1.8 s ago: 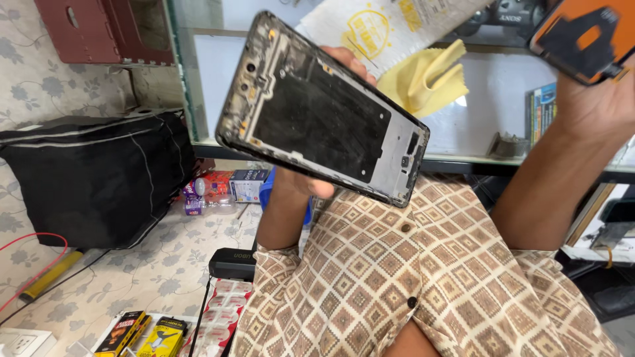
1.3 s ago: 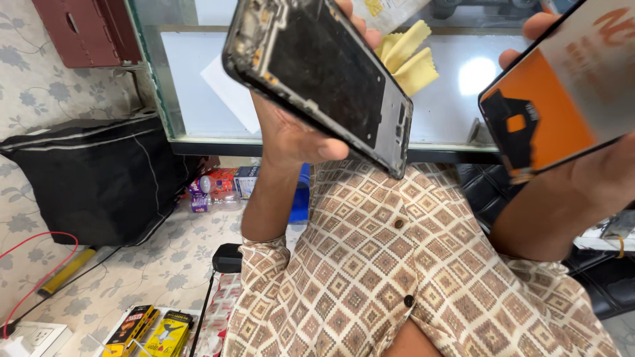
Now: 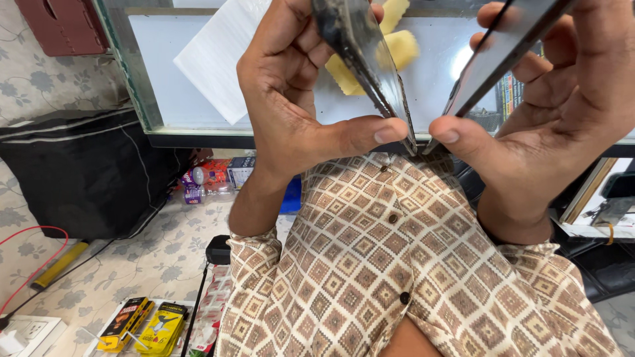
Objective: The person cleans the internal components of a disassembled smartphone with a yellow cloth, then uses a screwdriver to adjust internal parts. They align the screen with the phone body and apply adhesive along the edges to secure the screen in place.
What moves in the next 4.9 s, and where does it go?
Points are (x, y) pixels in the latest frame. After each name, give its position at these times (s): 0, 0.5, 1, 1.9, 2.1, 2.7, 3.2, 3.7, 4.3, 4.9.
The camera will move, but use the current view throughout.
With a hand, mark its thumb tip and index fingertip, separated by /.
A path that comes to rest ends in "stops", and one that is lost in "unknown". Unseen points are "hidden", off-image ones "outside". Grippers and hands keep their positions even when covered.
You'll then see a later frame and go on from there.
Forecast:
smartphone body with exposed battery: (369, 60) (389, 64) (406, 61) (412, 59) (413, 57) (410, 58) stops
replacement phone screen with red logo: (496, 55) (457, 57) (456, 56) (449, 55) (448, 54) (441, 55) (439, 59) (432, 65) stops
left hand: (393, 136)/(350, 4) (404, 124)/(364, 15) (415, 120)/(387, 17) (423, 105)/(397, 19) (423, 104)/(397, 20) (421, 103)/(393, 21) (420, 106)/(393, 24) (417, 108)/(390, 29) (415, 109)/(390, 23) (416, 116)/(386, 17)
right hand: (433, 127)/(551, 3) (434, 127)/outside (440, 123)/outside (440, 120)/outside (440, 119)/outside (435, 116)/outside (424, 118)/outside (426, 122)/(450, 11) (419, 124)/outside (418, 131)/(433, 3)

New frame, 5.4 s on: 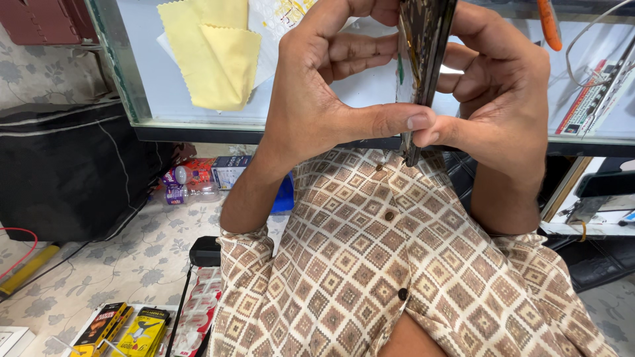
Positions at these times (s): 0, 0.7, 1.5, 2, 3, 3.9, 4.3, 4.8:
smartphone body with exposed battery: (417, 61) (413, 75) (417, 164) (427, 185) (424, 197) (316, 106) (294, 74) (313, 55)
replacement phone screen with red logo: (439, 61) (425, 74) (433, 167) (450, 194) (441, 213) (322, 108) (298, 69) (315, 52)
left hand: (419, 121)/(391, 7) (398, 174)/(409, 24) (390, 214)/(431, 87) (405, 209)/(438, 107) (407, 213)/(432, 131) (337, 201)/(312, 32) (246, 102)/(304, 3) (248, 71)/(320, 6)
right hand: (418, 138)/(433, 11) (398, 174)/(453, 41) (405, 182)/(455, 113) (408, 172)/(443, 125) (413, 176)/(441, 139) (490, 155)/(513, 35) (450, 119)/(450, 68) (394, 182)/(436, 94)

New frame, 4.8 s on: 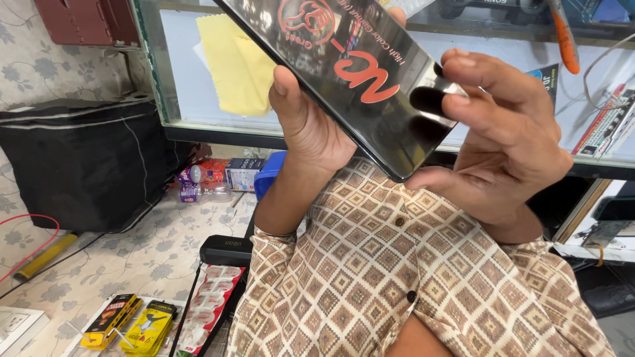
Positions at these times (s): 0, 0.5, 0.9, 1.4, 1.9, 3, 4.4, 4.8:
smartphone body with exposed battery: (337, 64) (339, 68) (330, 73) (340, 92) (343, 94) (453, 52) (474, 125) (481, 126)
replacement phone screen with red logo: (339, 61) (342, 65) (333, 67) (342, 89) (352, 93) (462, 53) (480, 149) (482, 152)
left hand: (276, 77)/(344, 21) (299, 100)/(340, 37) (317, 112)/(309, 47) (387, 158)/(367, 102) (414, 162)/(407, 132) (342, 198)/(299, 86) (356, 215)/(353, 180) (360, 207)/(358, 175)
right hand: (408, 186)/(452, 103) (475, 192)/(528, 30) (457, 176)/(449, 46) (486, 125)/(441, 41) (445, 120)/(402, 80) (473, 121)/(457, 52) (528, 106)/outside (516, 121)/outside

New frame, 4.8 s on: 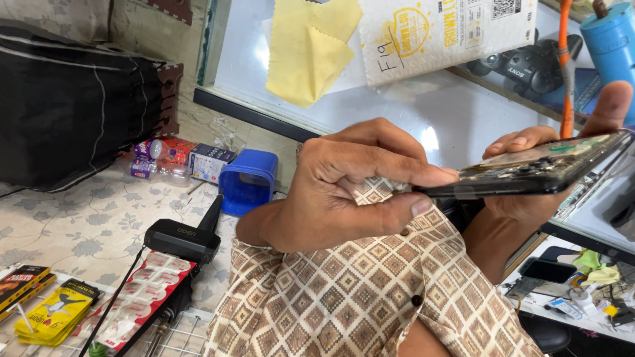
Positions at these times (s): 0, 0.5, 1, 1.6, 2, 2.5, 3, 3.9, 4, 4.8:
smartphone body with exposed battery: (521, 167) (507, 173) (511, 186) (506, 192) (506, 192) (503, 187) (506, 190) (478, 176) stops
replacement phone screen with red logo: (516, 188) (506, 194) (531, 206) hidden hidden hidden hidden hidden hidden hidden
left hand: (421, 212)/(439, 180) (450, 230)/(465, 149) (443, 245)/(470, 202) (427, 240)/(454, 201) (421, 235)/(450, 201) (431, 208)/(445, 182) (434, 207)/(442, 181) (457, 201)/(469, 149) (464, 208)/(482, 166) (473, 209)/(476, 186)
right hand: (529, 171)/(614, 94) (532, 165)/(596, 128) (551, 176)/(591, 157) (560, 188)/(608, 171) (564, 195)/(611, 178) (569, 199)/(612, 182) (564, 200)/(604, 184) (522, 199)/(563, 188) (507, 202)/(553, 189) (488, 213)/(542, 194)

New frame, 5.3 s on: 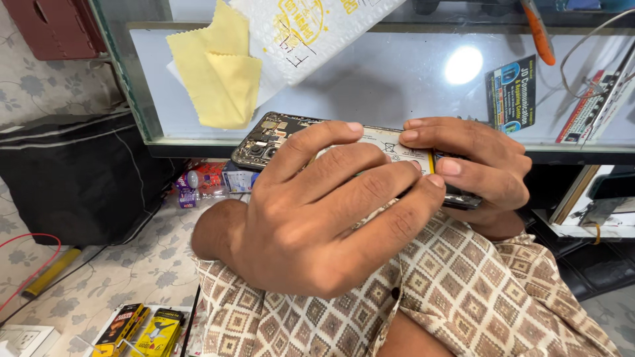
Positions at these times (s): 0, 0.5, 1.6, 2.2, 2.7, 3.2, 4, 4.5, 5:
smartphone body with exposed battery: (372, 147) (380, 145) (462, 160) (480, 120) (495, 99) (489, 110) (532, 125) (532, 147) (523, 155)
left hand: (413, 196)/(432, 186) (414, 182)/(436, 170) (437, 201)/(429, 178) (484, 175)/(498, 137) (498, 155)/(513, 119) (492, 163)/(507, 136) (498, 180)/(495, 144) (506, 204)/(518, 148) (482, 202)/(496, 165)
right hand: (412, 198)/(448, 156) (404, 181)/(442, 141) (449, 177)/(454, 132) (463, 112)/(488, 94) (472, 89)/(501, 75) (463, 115)/(500, 86) (510, 118)/(511, 98) (487, 144)/(515, 110) (457, 166)/(505, 120)

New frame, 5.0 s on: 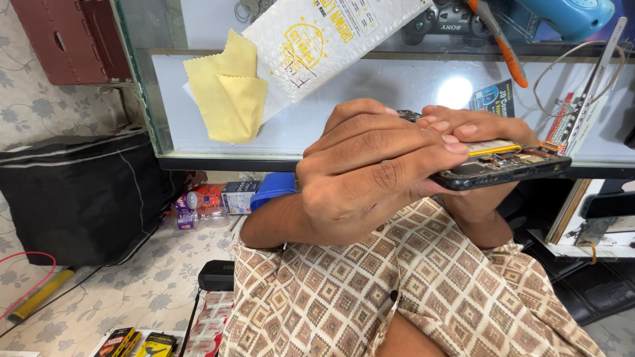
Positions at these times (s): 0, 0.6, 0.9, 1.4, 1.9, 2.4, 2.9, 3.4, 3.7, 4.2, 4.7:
smartphone body with exposed battery: (481, 152) (497, 77) (491, 66) (486, 90) (480, 77) (428, 116) (417, 131) (421, 134) (420, 134) (426, 125) (439, 152)
replacement phone screen with red logo: hidden (502, 87) (494, 69) (489, 95) (483, 81) (429, 121) (419, 143) (423, 144) (422, 144) (427, 142) (441, 166)
left hand: (448, 192)/(451, 155) (376, 194)/(302, 64) (397, 162)/(363, 98) (404, 155)/(374, 97) (404, 146)/(371, 88) (363, 116)/(342, 60) (381, 124)/(372, 94) (383, 117)/(378, 103) (383, 117)/(375, 102) (389, 128)/(380, 109) (399, 181)/(389, 126)
right hand: (432, 167)/(470, 127) (510, 98)/(503, 85) (547, 75)/(528, 58) (579, 115)/(540, 79) (593, 136)/(534, 82) (579, 161)/(482, 93) (424, 166)/(423, 150) (423, 168)/(421, 150) (422, 169)/(422, 150) (423, 172)/(426, 145) (424, 185)/(431, 151)

